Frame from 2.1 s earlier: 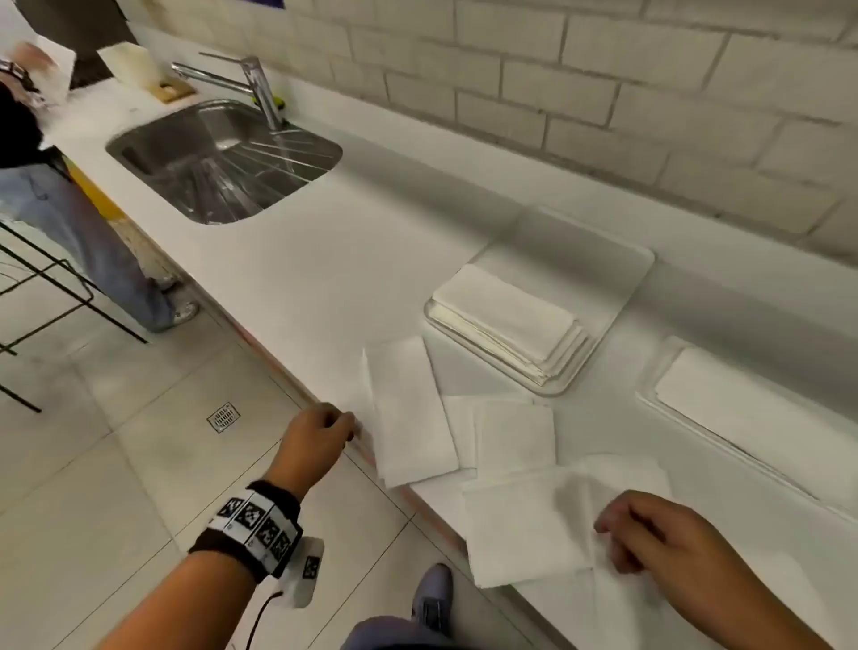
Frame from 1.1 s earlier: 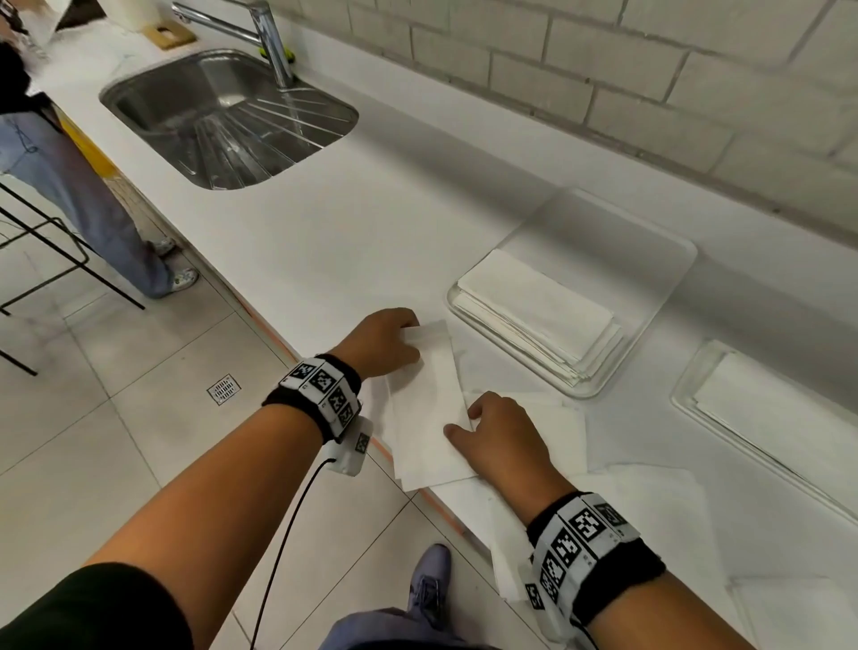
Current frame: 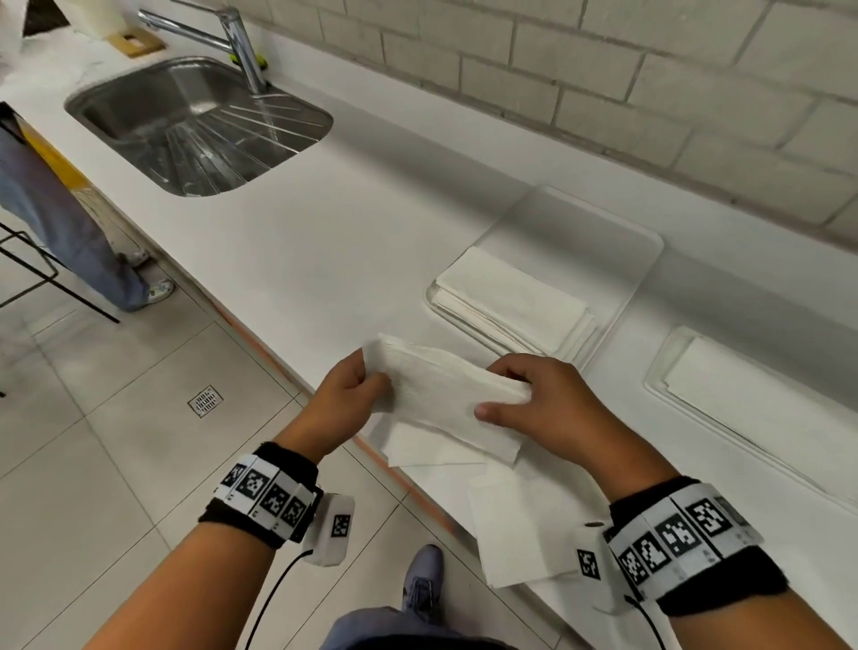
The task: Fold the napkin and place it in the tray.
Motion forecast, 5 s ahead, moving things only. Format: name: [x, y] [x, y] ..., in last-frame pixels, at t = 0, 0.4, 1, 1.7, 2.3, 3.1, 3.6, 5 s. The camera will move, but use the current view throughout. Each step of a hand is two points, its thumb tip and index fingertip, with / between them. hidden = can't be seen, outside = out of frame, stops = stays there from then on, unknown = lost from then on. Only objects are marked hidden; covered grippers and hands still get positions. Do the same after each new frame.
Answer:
white paper napkin: [445, 395] [462, 395] [471, 407] [530, 372] [810, 402] [769, 406] [786, 407] [767, 412]
left hand: [383, 376]/[409, 361] [409, 396]/[416, 389] [409, 417]/[424, 406] [452, 384]/[464, 380] [711, 370]/[727, 370] [693, 374]/[685, 348] [730, 400]/[707, 397] [412, 415]/[416, 395]
right hand: [477, 410]/[484, 387] [522, 399]/[516, 391] [532, 425]/[525, 408] [606, 395]/[620, 372] outside [830, 457]/[834, 444] [811, 455]/[799, 454] [467, 416]/[455, 411]

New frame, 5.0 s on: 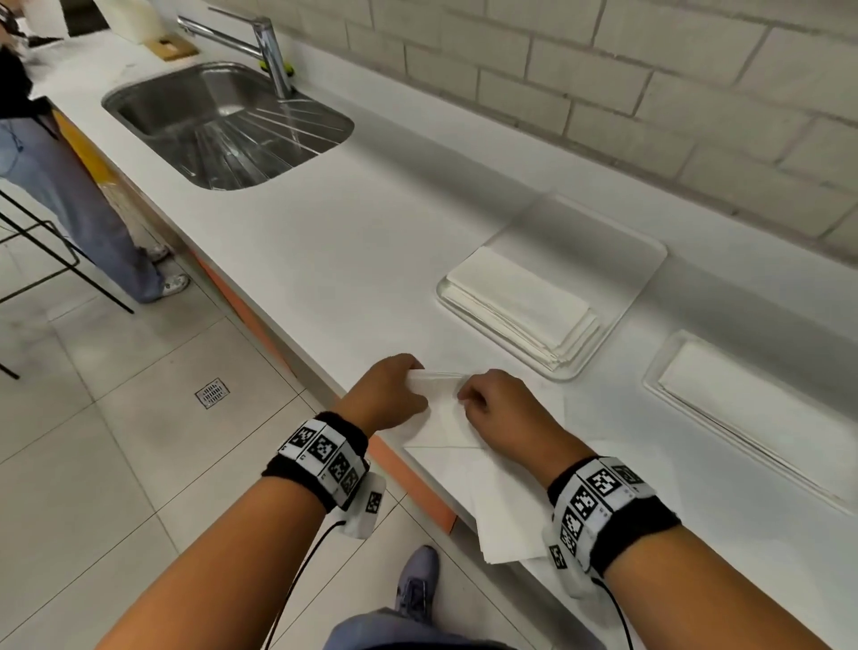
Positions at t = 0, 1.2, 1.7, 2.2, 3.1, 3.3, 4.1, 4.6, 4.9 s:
white paper napkin: [440, 406] [412, 369] [415, 367] [427, 360] [760, 400] [748, 404] [764, 405] [762, 414] [762, 414]
left hand: [418, 399]/[423, 380] [353, 377]/[360, 370] [360, 373]/[365, 376] [374, 367]/[387, 360] [700, 367]/[713, 364] [688, 372]/[700, 368] [705, 414]/[698, 396] [519, 357]/[524, 352] [517, 408]/[505, 372]
right hand: [471, 401]/[459, 396] [473, 367]/[467, 359] [474, 366]/[467, 357] [493, 364]/[486, 354] outside [846, 448]/[856, 434] [790, 451]/[778, 446] [640, 384]/[622, 378] [561, 405]/[545, 401]

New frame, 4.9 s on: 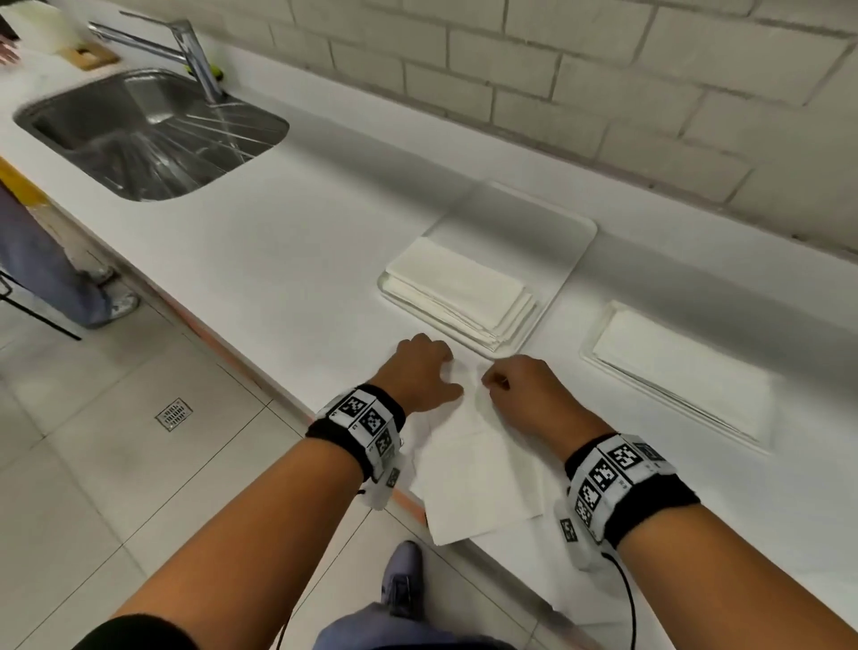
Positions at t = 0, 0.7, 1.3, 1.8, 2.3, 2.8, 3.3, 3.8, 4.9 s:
white paper napkin: [463, 406] [460, 396] [392, 352] [391, 349] [399, 355] [429, 336] [655, 341] [670, 361] [690, 373]
left hand: [460, 390]/[447, 357] [451, 389]/[452, 377] [346, 338]/[352, 327] [344, 358]/[345, 342] [349, 375]/[355, 363] [378, 350]/[383, 336] [601, 327]/[607, 321] [624, 337]/[632, 327] [528, 346]/[534, 345]
right hand: [498, 382]/[484, 380] [471, 394]/[481, 365] [453, 353]/[458, 357] [456, 339]/[462, 347] [458, 356]/[466, 357] [498, 339]/[503, 344] [733, 377]/[757, 360] [748, 397]/[743, 388] [651, 367]/[640, 360]

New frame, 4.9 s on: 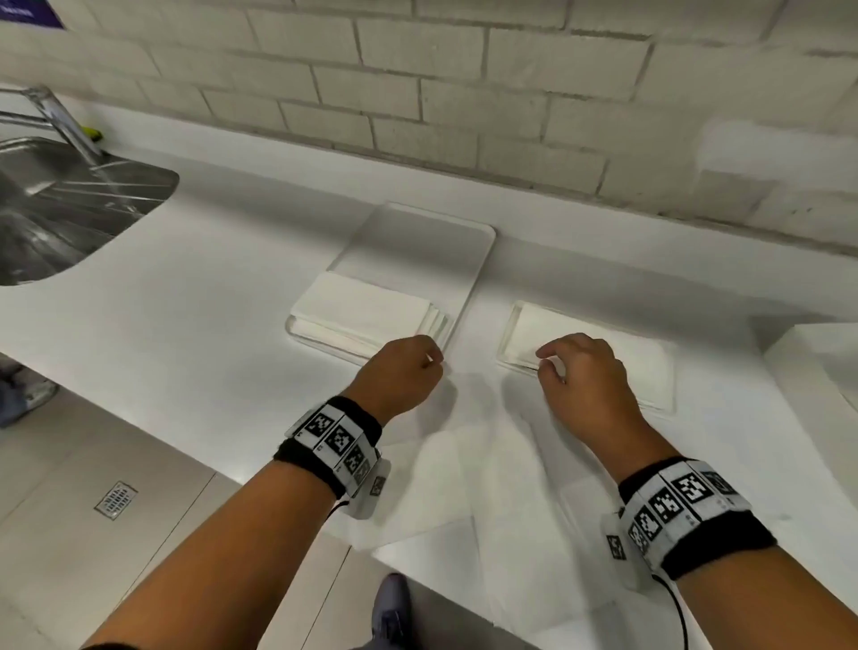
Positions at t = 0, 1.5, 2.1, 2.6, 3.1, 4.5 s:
white paper napkin: [422, 489] [355, 421] [352, 403] [351, 414] [445, 351] [587, 346]
left hand: [434, 365]/[441, 361] [283, 441]/[279, 426] [276, 434]/[280, 425] [273, 445]/[284, 432] [372, 366]/[385, 374] [539, 361]/[548, 351]
right hand: [548, 363]/[539, 357] [391, 407]/[393, 403] [389, 403]/[389, 390] [402, 405]/[391, 402] [504, 357]/[504, 343] [609, 380]/[604, 374]

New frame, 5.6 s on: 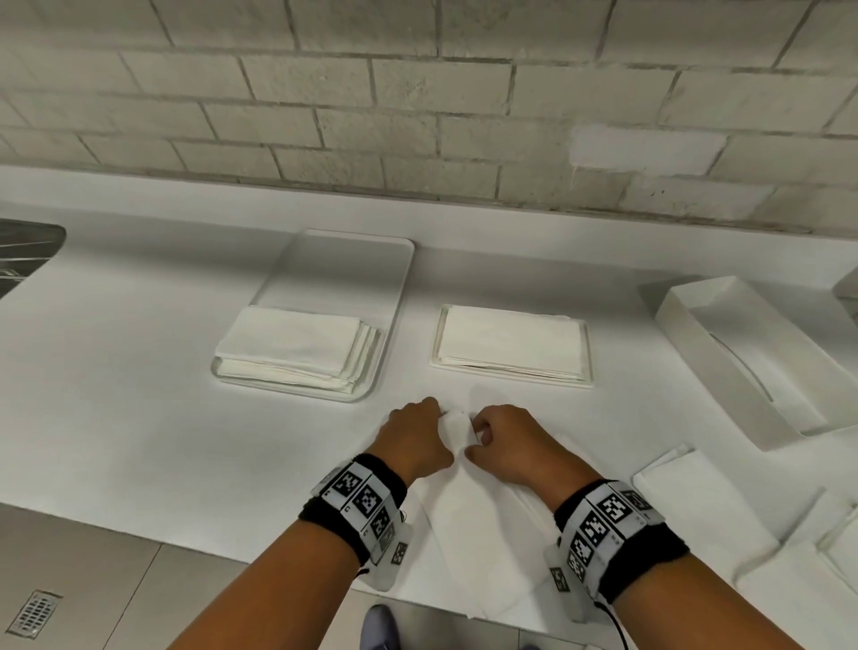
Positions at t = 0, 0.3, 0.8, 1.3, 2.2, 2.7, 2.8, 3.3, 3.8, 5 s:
white paper napkin: [476, 516] [472, 512] [405, 454] [323, 433] [319, 437] [321, 432] [319, 432] [327, 435] [420, 344] [516, 333]
left hand: [448, 457]/[441, 422] [441, 453]/[438, 449] [365, 420]/[381, 403] [278, 445]/[277, 432] [268, 467]/[274, 462] [267, 462]/[269, 454] [268, 462]/[270, 456] [277, 472]/[282, 467] [358, 363]/[362, 356] [480, 361]/[476, 346]
right hand: [465, 447]/[468, 435] [461, 452]/[478, 449] [439, 474]/[437, 464] [382, 407]/[381, 406] [384, 420]/[379, 415] [392, 411]/[402, 416] [394, 410]/[403, 418] [399, 414]/[398, 409] [489, 357]/[490, 336] [542, 368]/[537, 360]

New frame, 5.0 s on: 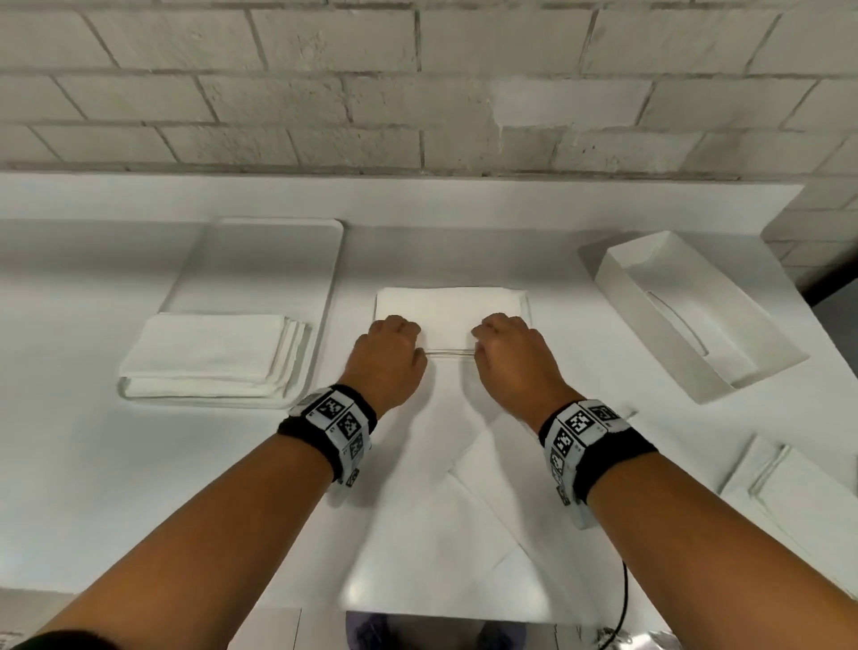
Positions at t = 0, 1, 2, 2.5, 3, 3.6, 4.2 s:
white paper napkin: [449, 316] [437, 331] [437, 331] [437, 331] [437, 331] [437, 331] hidden
white paper napkin: [436, 556] [485, 557] [305, 467] [301, 457] [302, 457] [363, 355] [454, 312]
left hand: [418, 347]/[415, 331] [434, 536]/[427, 532] [242, 505]/[236, 497] [237, 496]/[221, 496] [230, 506]/[230, 503] [292, 379]/[291, 372] [397, 315]/[397, 306]
right hand: [484, 348]/[479, 339] [462, 521]/[445, 509] [363, 444]/[364, 441] [361, 439]/[353, 441] [357, 441]/[348, 438] [427, 351]/[425, 340] [509, 314]/[517, 296]

